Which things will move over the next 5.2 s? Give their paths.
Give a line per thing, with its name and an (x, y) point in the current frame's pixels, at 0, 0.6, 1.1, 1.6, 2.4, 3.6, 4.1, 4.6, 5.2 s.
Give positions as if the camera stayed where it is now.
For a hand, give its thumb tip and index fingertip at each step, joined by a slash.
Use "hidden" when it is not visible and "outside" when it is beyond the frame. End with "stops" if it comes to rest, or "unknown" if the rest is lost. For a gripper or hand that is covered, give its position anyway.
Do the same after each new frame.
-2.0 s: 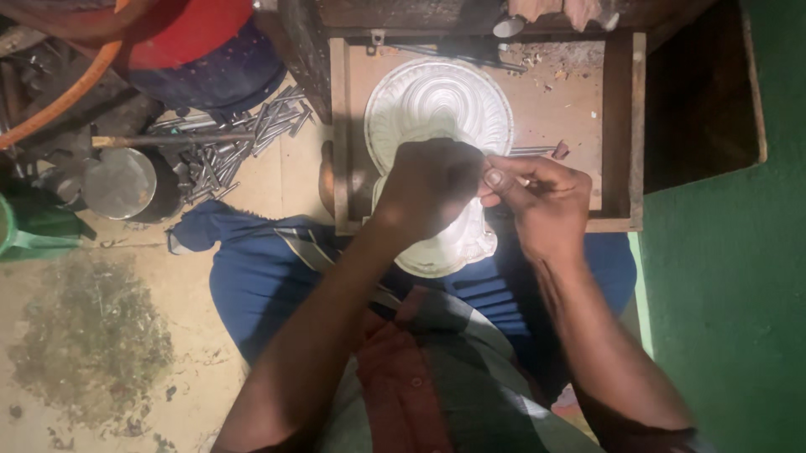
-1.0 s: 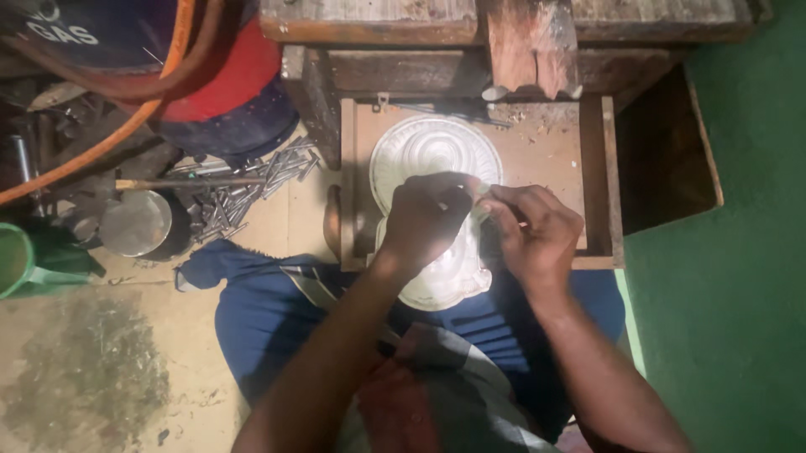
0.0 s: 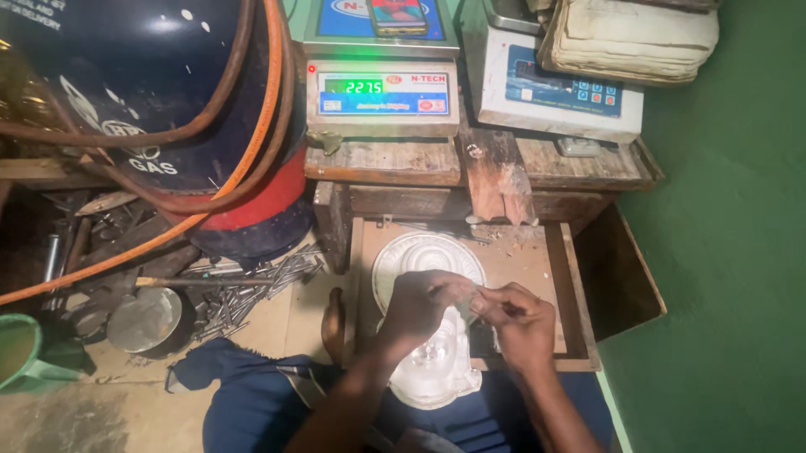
small grey-green piece of sandpaper: (467, 306) (475, 308) (460, 351) (443, 344) (438, 344) (440, 340) (442, 341) (440, 332) (437, 333)
left hand: (461, 289)/(469, 286) (452, 285)/(440, 259) (444, 299)/(445, 275) (442, 298)/(443, 280) stops
right hand: (475, 304)/(476, 293) (487, 314)/(485, 304) (468, 360)/(467, 344) (444, 348)/(448, 339) (442, 346)/(444, 339) (443, 348)/(447, 349) (447, 345)/(450, 347) (443, 344)/(446, 339) (442, 342)/(444, 343)

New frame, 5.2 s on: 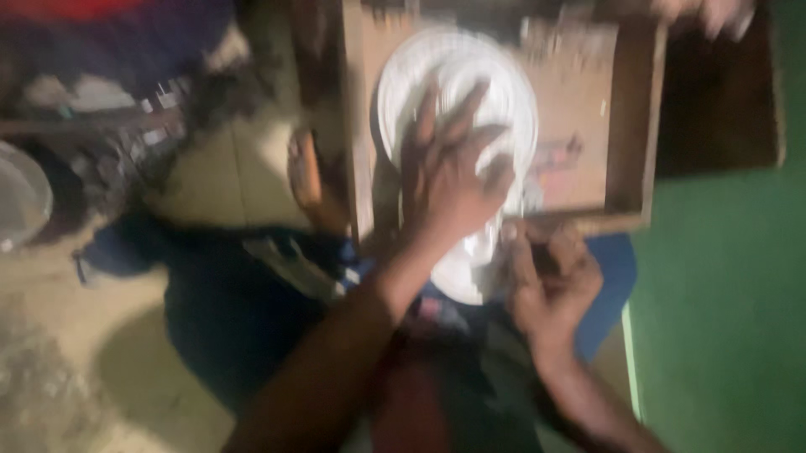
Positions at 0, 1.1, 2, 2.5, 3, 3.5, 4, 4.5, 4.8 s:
small grey-green piece of sandpaper: (508, 223) (503, 235) (532, 228) (590, 189) (576, 189) (562, 189) (551, 189) (569, 185) (577, 176)
left hand: (504, 164)/(507, 134) (502, 168)/(506, 138) (517, 161)/(520, 133) (513, 154)/(514, 122) (470, 151)/(479, 135) (482, 184)/(496, 116) (497, 230)/(511, 178) (426, 150)/(434, 118) (426, 150)/(411, 93)
right hand: (515, 237)/(518, 239) (517, 248)/(522, 245) (537, 242)/(534, 232) (594, 197)/(594, 183) (590, 195)/(588, 190) (583, 202)/(585, 195) (557, 191)/(565, 188) (579, 189)/(579, 185) (580, 182)/(585, 179)

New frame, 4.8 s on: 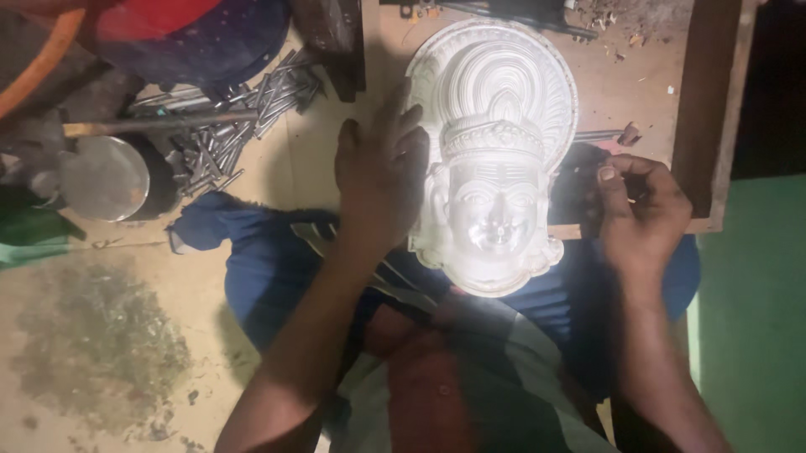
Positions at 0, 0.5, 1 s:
small grey-green piece of sandpaper: (603, 164) (600, 151) (605, 144)
left hand: (421, 140)/(405, 87) (471, 133)/(459, 52) (512, 117)/(511, 55)
right hand: (606, 170)/(613, 166) (604, 159)/(608, 153) (609, 153)/(614, 144)

